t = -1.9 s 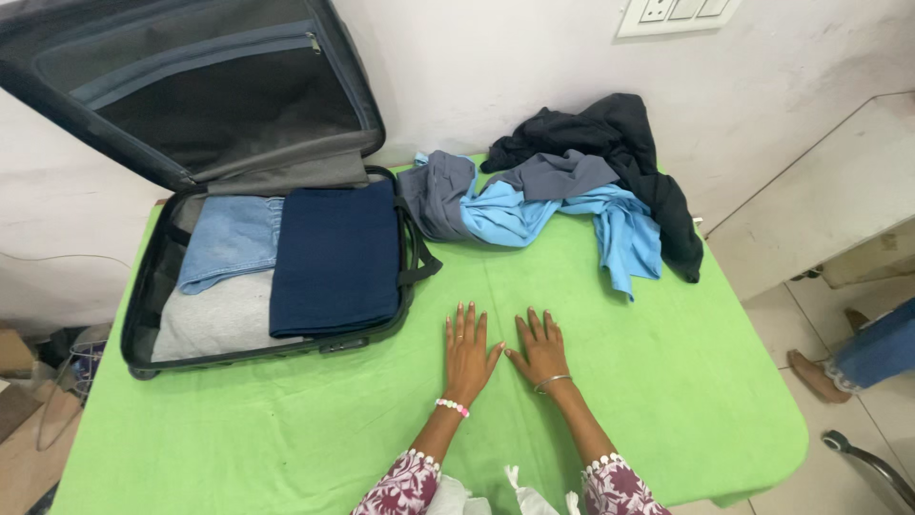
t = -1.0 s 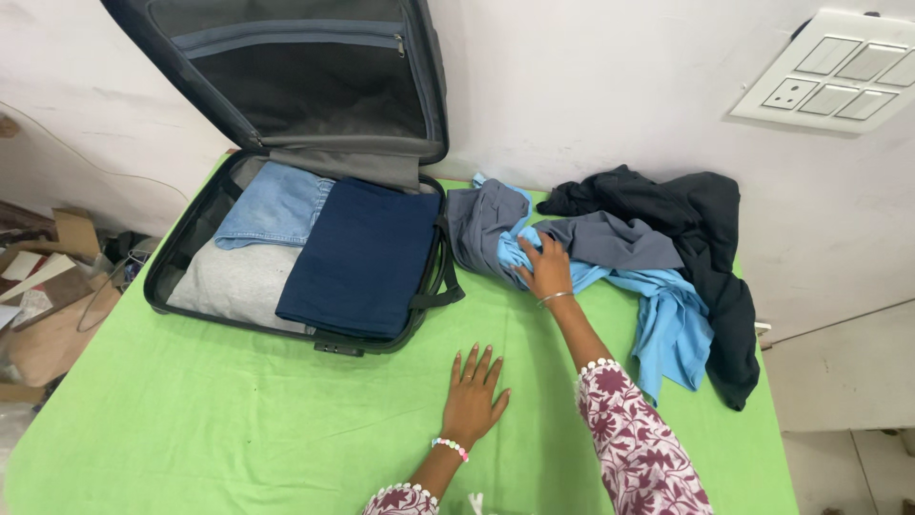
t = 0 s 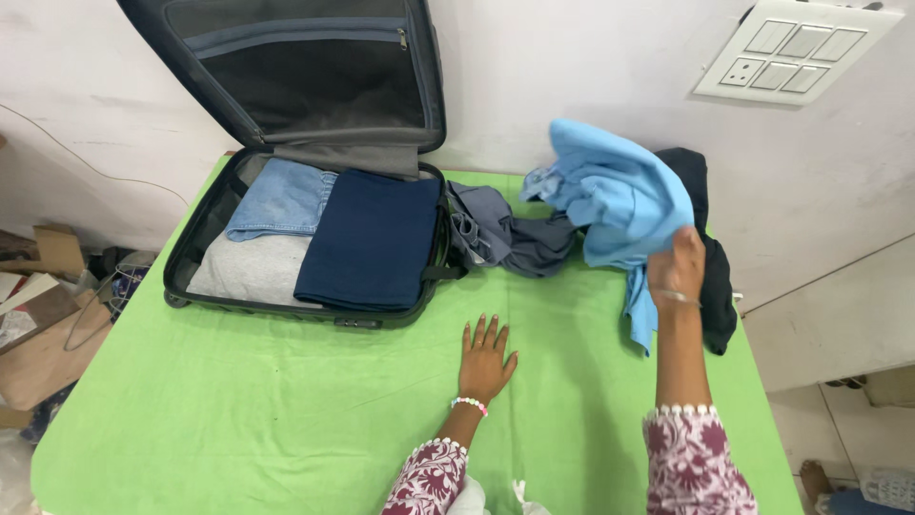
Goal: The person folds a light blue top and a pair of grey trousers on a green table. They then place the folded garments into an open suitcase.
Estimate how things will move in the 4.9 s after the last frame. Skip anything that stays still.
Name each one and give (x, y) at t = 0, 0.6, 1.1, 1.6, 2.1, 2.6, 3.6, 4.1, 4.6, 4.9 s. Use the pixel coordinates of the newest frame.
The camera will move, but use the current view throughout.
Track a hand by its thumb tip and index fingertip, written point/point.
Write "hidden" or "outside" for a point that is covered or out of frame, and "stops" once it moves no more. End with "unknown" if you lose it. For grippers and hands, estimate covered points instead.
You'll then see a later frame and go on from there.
light blue drawstring trousers: (618, 200) (575, 359) (532, 376) (520, 380) (520, 359) (524, 392) (643, 409) (622, 425) (636, 431) (619, 416)
grey trousers: (512, 236) (512, 236) (512, 236) (512, 236) (603, 148) (595, 208) stops
left hand: (516, 352)/(504, 325) (482, 359)/(489, 329) (514, 356)/(514, 326) (516, 361)/(522, 333) (510, 358)/(511, 327) (513, 356)/(517, 330) (516, 464)/(522, 410) (462, 412)/(458, 397) (469, 496)/(480, 433) (437, 452)/(463, 385)
right hand: (690, 238)/(664, 220) (611, 409)/(628, 387) (532, 446)/(519, 408) (535, 297)/(531, 287) (598, 118)/(624, 97) (542, 398)/(513, 343) (588, 452)/(585, 422) (624, 477)/(629, 448) (540, 384)/(525, 342) (630, 361)/(623, 339)

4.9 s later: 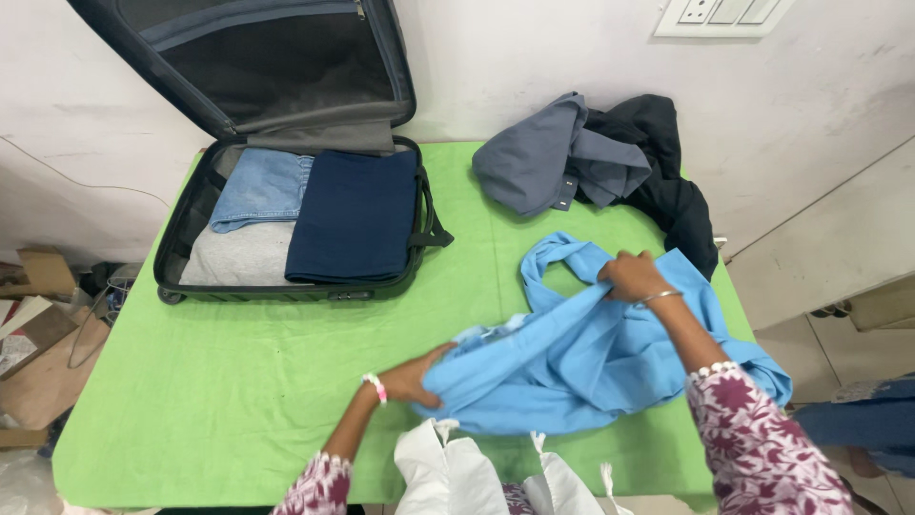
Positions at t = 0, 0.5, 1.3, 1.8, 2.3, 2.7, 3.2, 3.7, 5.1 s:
light blue drawstring trousers: (593, 343) (653, 171) (579, 274) (575, 290) (588, 262) (587, 261) (579, 266) (488, 321) (510, 366)
left hand: (436, 408)/(454, 345) (433, 91)/(417, 82) (459, 336)/(454, 323) (436, 344)/(424, 332) (547, 329)/(542, 312) (549, 336)/(542, 319) (488, 334)/(486, 313) (275, 403)/(278, 386) (268, 388)/(272, 376)
right hand: (609, 303)/(600, 283) outside (672, 370)/(692, 354) (682, 405)/(691, 399) (560, 328)/(563, 313) (556, 333)/(559, 316) (569, 338)/(590, 307) (570, 347)/(556, 309) (688, 354)/(719, 327)

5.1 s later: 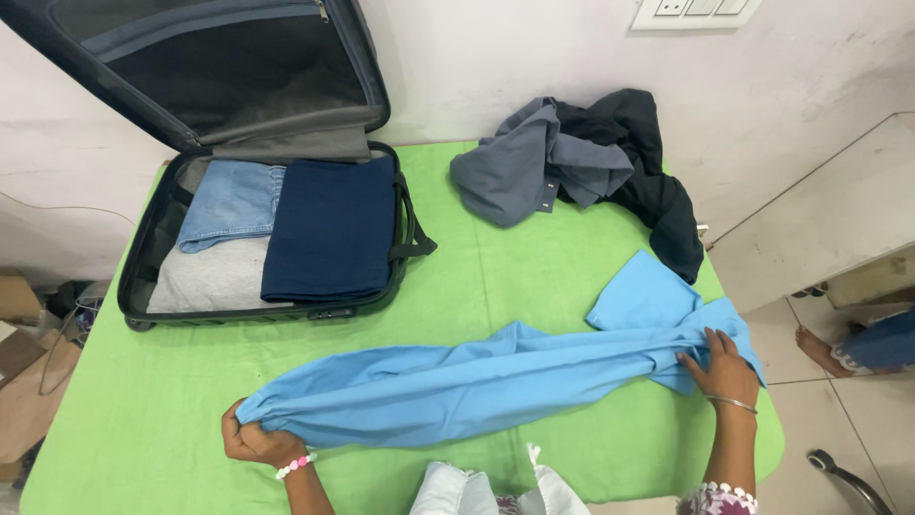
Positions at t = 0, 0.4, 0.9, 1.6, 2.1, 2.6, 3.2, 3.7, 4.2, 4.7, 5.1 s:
light blue drawstring trousers: (500, 379) (507, 382) (512, 350) (503, 355) (507, 346) (489, 361) (461, 388) (456, 385) (439, 369) (465, 322) (474, 298)
left hand: (250, 416)/(254, 403) (235, 410)/(247, 400) (256, 399)/(262, 389) (254, 408)/(262, 403) (243, 413)/(253, 411) (195, 416)/(217, 410) (115, 420)/(146, 400) (115, 439)/(145, 426) (109, 435)/(140, 424) (149, 345)/(157, 354) (108, 395)/(140, 385)
right hand: (679, 356)/(708, 328) (634, 358)/(637, 331) (662, 380)/(663, 349) (636, 319)/(633, 310) (668, 295)/(663, 289) (626, 395)/(634, 383) (660, 337)/(668, 327) (639, 319)/(643, 315) (684, 272)/(686, 272) (740, 248)/(745, 255) (802, 279)/(797, 289)

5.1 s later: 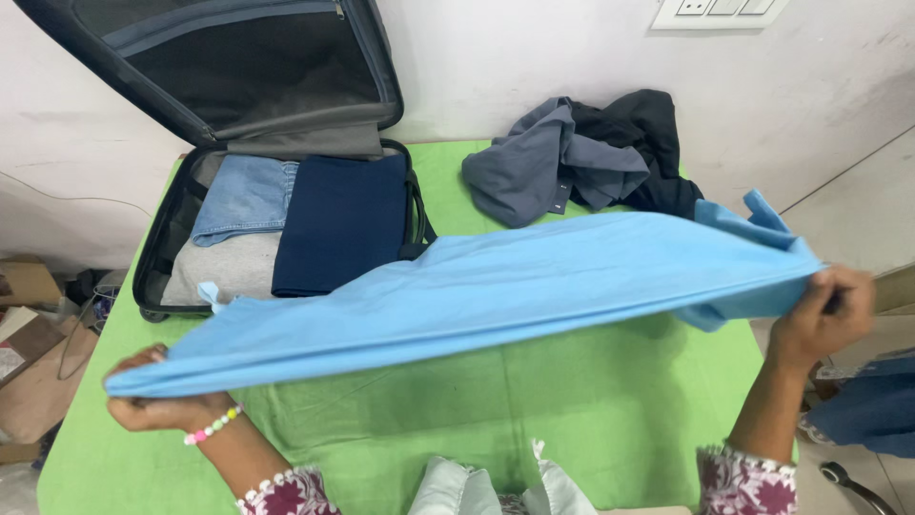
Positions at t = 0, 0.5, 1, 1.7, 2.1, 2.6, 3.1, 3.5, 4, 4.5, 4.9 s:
light blue drawstring trousers: (479, 293) (480, 331) (464, 334) (430, 332) (426, 335) (420, 338) (422, 338) (421, 336) (419, 331) (419, 336) (414, 338)
left hand: (112, 387)/(144, 378) (282, 385)/(259, 373) (557, 379)/(567, 351) (355, 342)/(367, 326) (358, 352)/(371, 335) (345, 354)/(357, 337) (338, 355)/(349, 343) (322, 362)/(333, 349) (325, 360)/(334, 348) (317, 363)/(329, 356) (306, 366)/(316, 357)
right hand: (813, 277)/(808, 287) (650, 372)/(655, 370) (649, 358)/(655, 356) (586, 370)/(590, 354) (548, 336)/(540, 322) (542, 330)/(530, 322) (549, 335)/(530, 317) (596, 219)/(601, 212) (528, 338)/(523, 313) (511, 343)/(516, 308) (531, 328)/(542, 314)

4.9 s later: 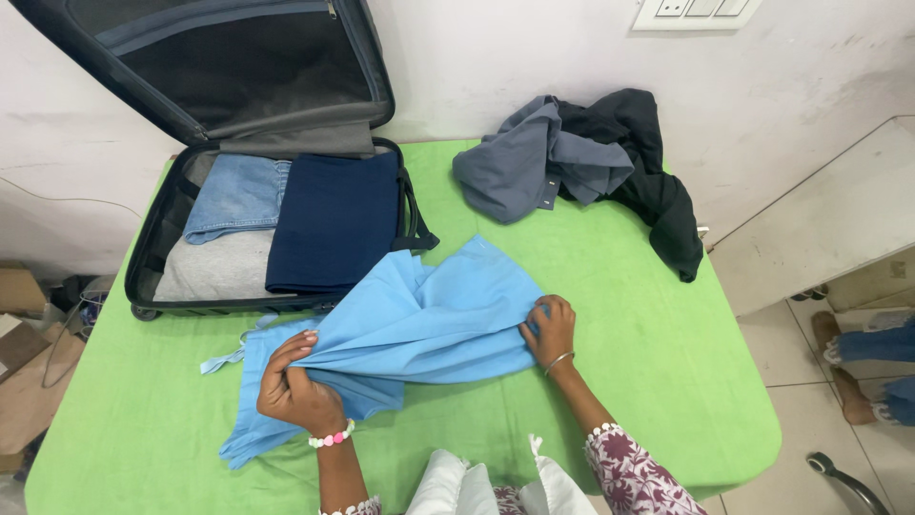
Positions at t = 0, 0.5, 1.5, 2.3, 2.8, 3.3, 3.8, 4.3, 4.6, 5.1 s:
light blue drawstring trousers: (407, 332) (410, 333) (398, 335) (398, 338) (434, 336) (472, 345) (531, 359) (533, 385) (458, 382) (447, 388)
left hand: (299, 358)/(309, 348) (293, 363)/(301, 352) (294, 362)/(304, 353) (295, 369)/(303, 359) (325, 356)/(337, 342) (400, 357)/(419, 343) (556, 435)/(572, 423) (571, 448)/(581, 435) (459, 349)/(501, 352) (458, 365)/(467, 362)
right hand: (524, 322)/(534, 308) (575, 246)/(576, 235) (533, 303)/(521, 292) (522, 302)/(522, 289) (718, 276)/(728, 274) (889, 366)/(896, 370) outside outside/(908, 366) (572, 409)/(568, 390) (620, 362)/(644, 337)

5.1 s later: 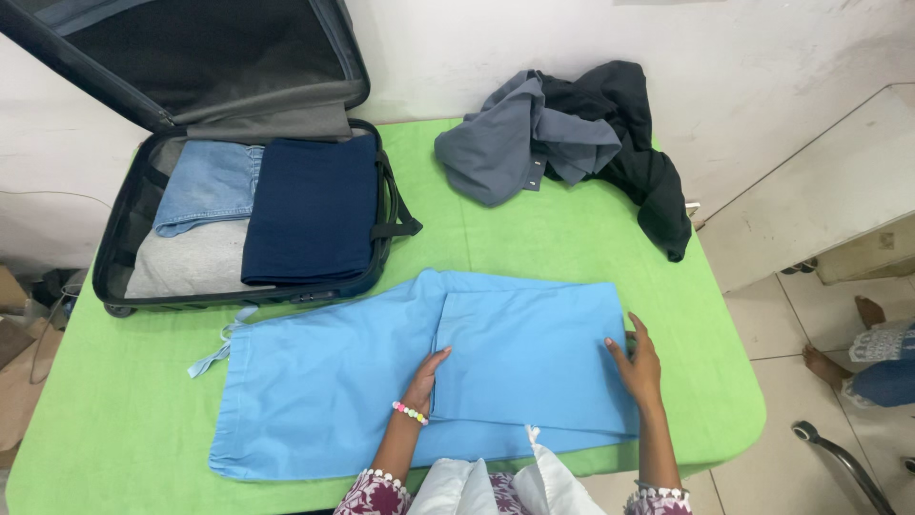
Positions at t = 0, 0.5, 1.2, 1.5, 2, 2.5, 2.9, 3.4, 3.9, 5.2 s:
light blue drawstring trousers: (436, 372) (475, 369) (518, 355) (514, 353) (509, 356) (484, 364) (488, 368) (503, 359) (514, 329) (514, 329)
left hand: (446, 349)/(456, 345) (483, 342)/(491, 329) (502, 332)/(497, 296) (494, 327)/(483, 293) (477, 375)/(463, 340) (459, 370)/(455, 341) (464, 356)/(471, 320) (399, 371)/(403, 328) (503, 356)/(494, 322) (487, 280)/(471, 246)
right hand: (609, 341)/(633, 315) (667, 335)/(666, 297) (505, 345)/(526, 305) (531, 341)/(531, 305) (572, 332)/(561, 303) (510, 367)/(514, 332) (529, 385)/(543, 346) (542, 383)/(555, 346) (508, 363)/(515, 322) (600, 264)/(636, 223)

